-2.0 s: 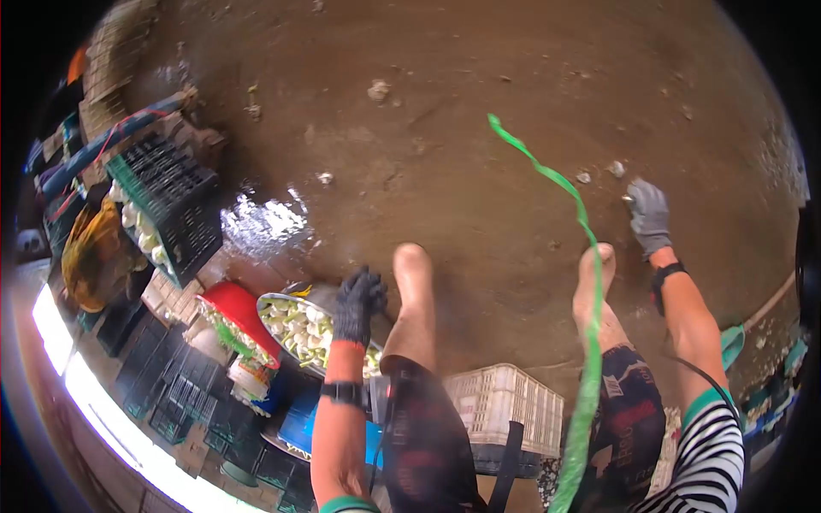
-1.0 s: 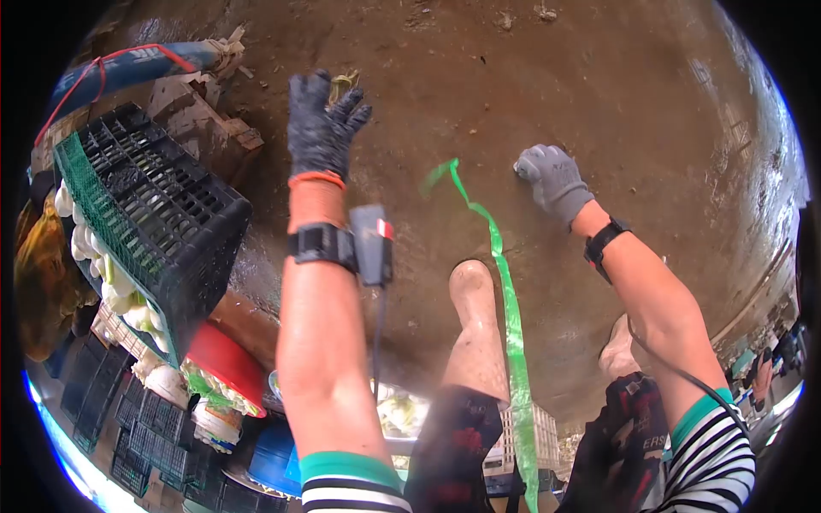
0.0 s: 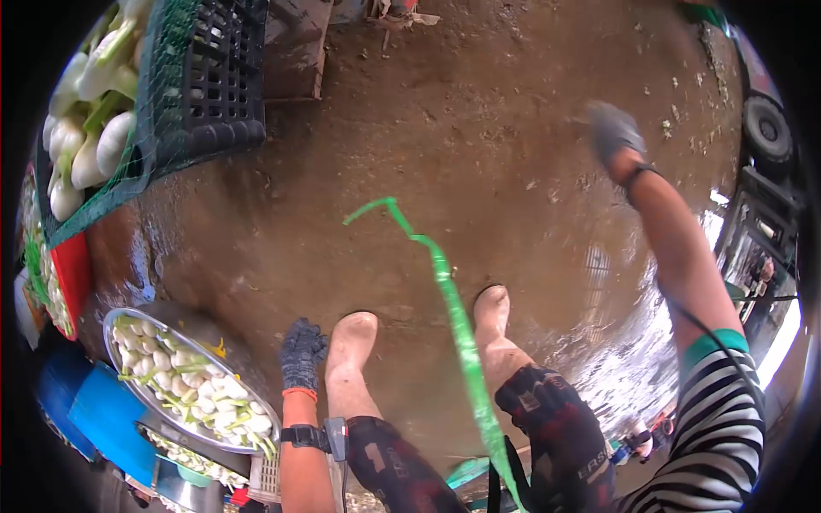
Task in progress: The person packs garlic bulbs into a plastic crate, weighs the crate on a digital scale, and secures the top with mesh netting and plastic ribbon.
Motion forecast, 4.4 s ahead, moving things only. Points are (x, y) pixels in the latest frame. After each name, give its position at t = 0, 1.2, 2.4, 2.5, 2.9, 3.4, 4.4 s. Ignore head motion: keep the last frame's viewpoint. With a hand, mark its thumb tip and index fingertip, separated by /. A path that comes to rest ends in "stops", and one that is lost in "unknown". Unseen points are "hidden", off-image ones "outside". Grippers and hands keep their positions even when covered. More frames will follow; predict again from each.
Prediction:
black plastic crate: (167, 109) (167, 109) (143, 45) (137, 42) (146, 41) stops
green mesh bag of garlic: (92, 122) (92, 122) (148, 36) (142, 33) (129, 47) (117, 64) (171, 45)
left hand: (306, 326)/(310, 323) (64, 344)/(71, 329) unknown
right hand: (588, 127)/(581, 116) (109, 378)/(139, 344) (166, 161)/(163, 156) (157, 177)/(157, 178) (153, 229)/(135, 248) (156, 222)/(155, 201) (49, 258)/(58, 251)

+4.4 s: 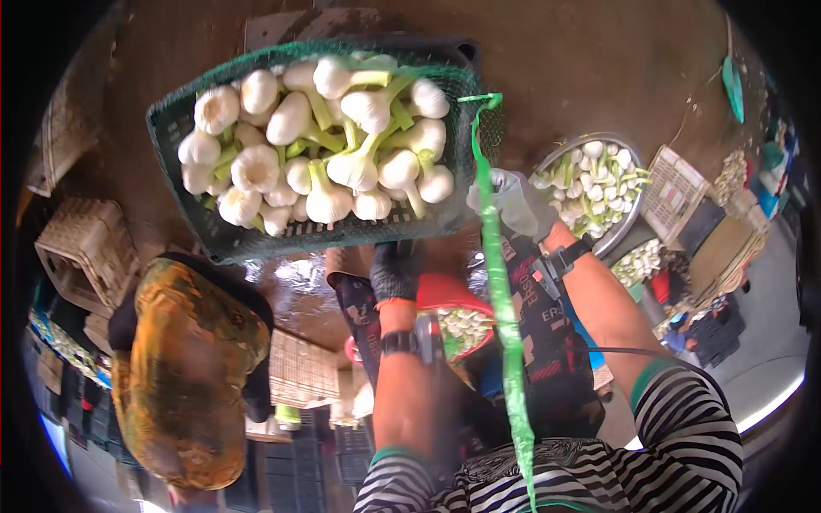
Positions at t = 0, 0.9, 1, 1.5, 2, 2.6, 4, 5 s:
black plastic crate: (314, 147) (314, 147) (314, 147) (314, 147) (314, 147) (305, 131) (312, 132) (312, 132)
green mesh bag of garlic: (314, 144) (317, 153) (313, 155) (296, 154) (237, 190) (234, 184) (166, 252) (315, 148)
left hand: (390, 239)/(396, 225) (393, 257)/(412, 235) (396, 257)/(414, 240) (369, 244)/(367, 240) (281, 281)/(285, 266) (226, 248)/(231, 238) (179, 302)/(141, 302) (178, 171)/(190, 152)
right hand: (474, 204)/(471, 198) (457, 249)/(457, 266) (449, 246)/(452, 263) (435, 265)/(443, 279) (330, 220)/(367, 201) (148, 113)/(177, 95) (109, 184)/(108, 157) (461, 173)/(462, 166)

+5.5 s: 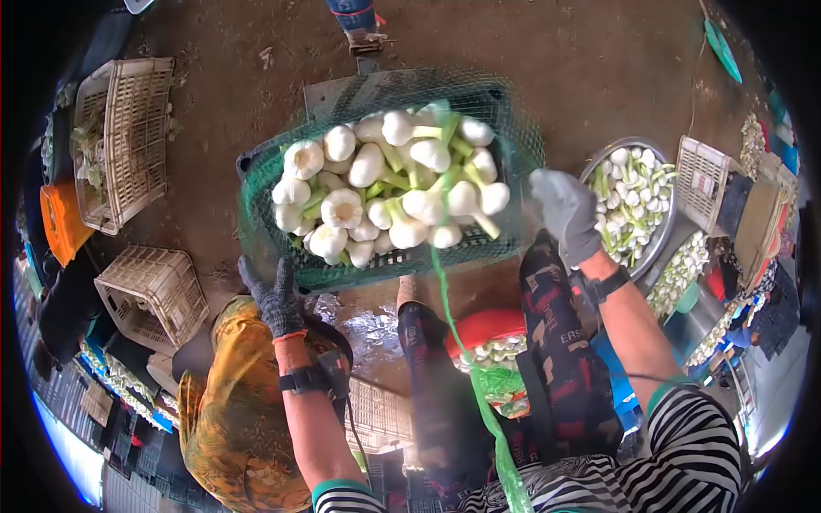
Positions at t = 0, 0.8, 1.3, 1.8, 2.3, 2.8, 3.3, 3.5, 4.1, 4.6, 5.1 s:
black plastic crate: (378, 182) (378, 183) (459, 146) (627, 54) (643, 50) (652, 83) (649, 91) stops
green mesh bag of garlic: (387, 182) (387, 186) (469, 148) (631, 57) (650, 52) (659, 86) (668, 89) (673, 90) (682, 89) (696, 86) (684, 88)
left hand: (283, 260)/(242, 253) (276, 222)/(279, 222) (331, 185)/(343, 176) outside/(581, 6) outside (651, 49)/(642, 51) (664, 65)/(653, 57) (680, 72)/(675, 64) (681, 61)/(676, 60) (705, 65)/(706, 68) (692, 73)/(687, 67)
right hand: (538, 187)/(536, 181) (522, 143)/(507, 151) (617, 91)/(610, 97) (729, 87)/(721, 86) (730, 92)/(723, 93) (714, 104)/(711, 105) (722, 114)/(721, 113) (719, 107)/(718, 103) (731, 112)/(733, 113) (743, 117)/(742, 120) (730, 110)/(727, 106)

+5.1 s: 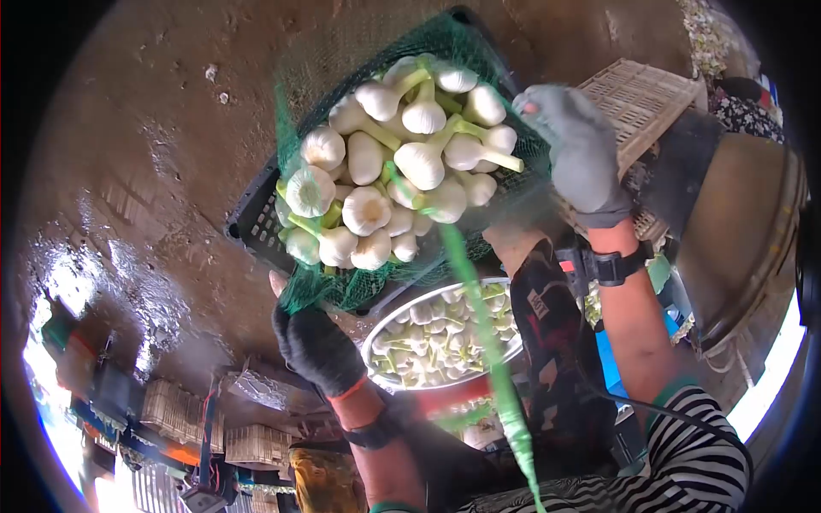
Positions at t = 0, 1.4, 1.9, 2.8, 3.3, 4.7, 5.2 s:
white garlic bulb: hidden (474, 156) (500, 179) (460, 180) (455, 166) (455, 166) hidden
left hand: (297, 310)/(290, 288) (426, 187)/(411, 157) (357, 232)/(335, 207) (388, 293)/(321, 248) (318, 253)/(314, 227) (471, 183)/(466, 158) (479, 199)/(461, 168)
right hand: (547, 103)/(533, 97) (472, 176)/(480, 139) (523, 190)/(510, 174) (471, 178)/(459, 156) (559, 65)/(586, 45) (556, 171)/(578, 146) (460, 157)/(452, 148)

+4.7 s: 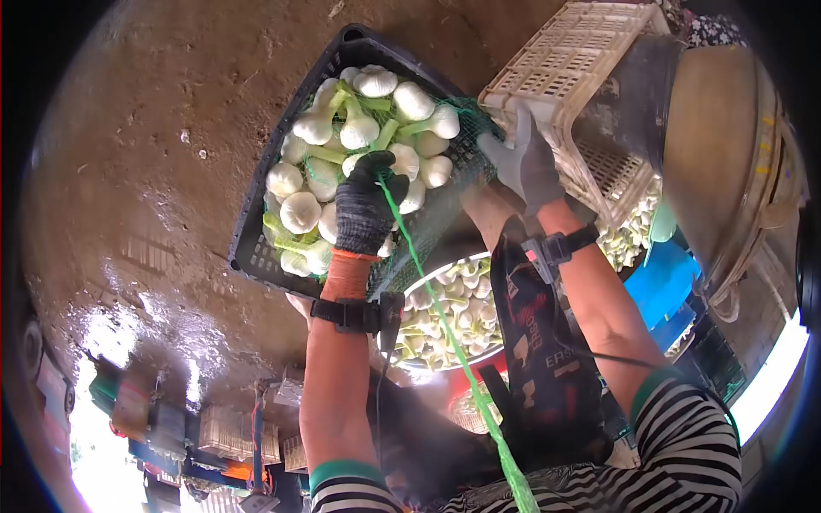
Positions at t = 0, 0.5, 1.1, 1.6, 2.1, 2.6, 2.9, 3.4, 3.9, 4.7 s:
green mesh bag of garlic: (359, 167) (342, 170) (359, 170) (355, 167) stops
left hand: (402, 180)/(393, 159) (422, 190)/(401, 166) (402, 170)/(409, 166) (400, 179)/(405, 170) (404, 178)/(400, 169) (360, 173)/(351, 167) (425, 191)/(392, 177) (349, 298)/(304, 285) (387, 192)/(364, 165) (388, 185)/(356, 156)
right hand: (487, 144)/(506, 112) (376, 165)/(369, 158) (454, 211)/(455, 207) (408, 161)/(411, 148) (438, 149)/(420, 89) (359, 221)/(357, 163) (386, 209)/(373, 189) (362, 192)/(356, 180) (349, 218)/(346, 204) (392, 164)/(370, 153)

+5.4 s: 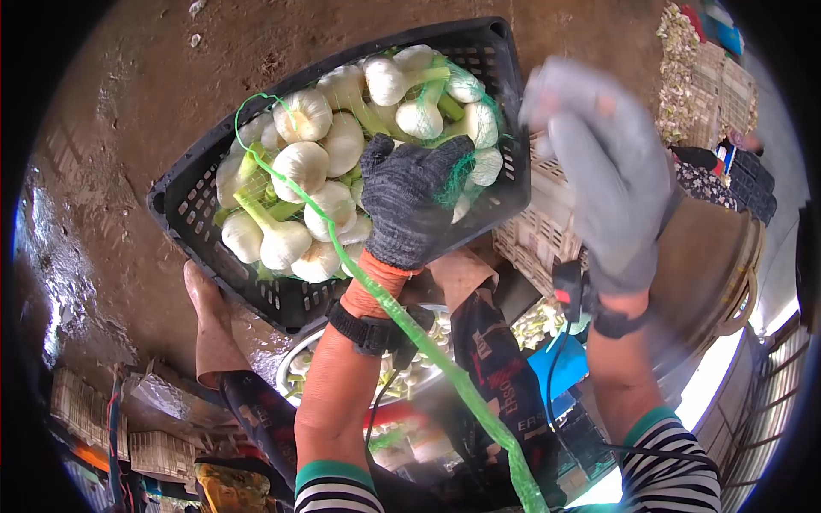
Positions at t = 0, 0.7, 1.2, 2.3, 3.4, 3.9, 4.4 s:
green mesh bag of garlic: (357, 160) (375, 159) (385, 159) (396, 152) (359, 156) (340, 173) (316, 185)
green plastic ribbon: (400, 314) (400, 314) (423, 321) (418, 113) (302, 232) (351, 190) hidden
left hand: (452, 180)/(464, 149) (489, 200)/(497, 167) (478, 166)/(481, 159) (459, 141)/(469, 142) (511, 168)/(484, 166) (511, 207)/(469, 184) (500, 204)/(490, 151)
right hand: (537, 129)/(527, 84) (489, 211)/(488, 187) (529, 429)/(503, 396) (478, 154)/(466, 118) (324, 315)/(324, 302) (456, 354)/(454, 337) (326, 170)/(331, 182)

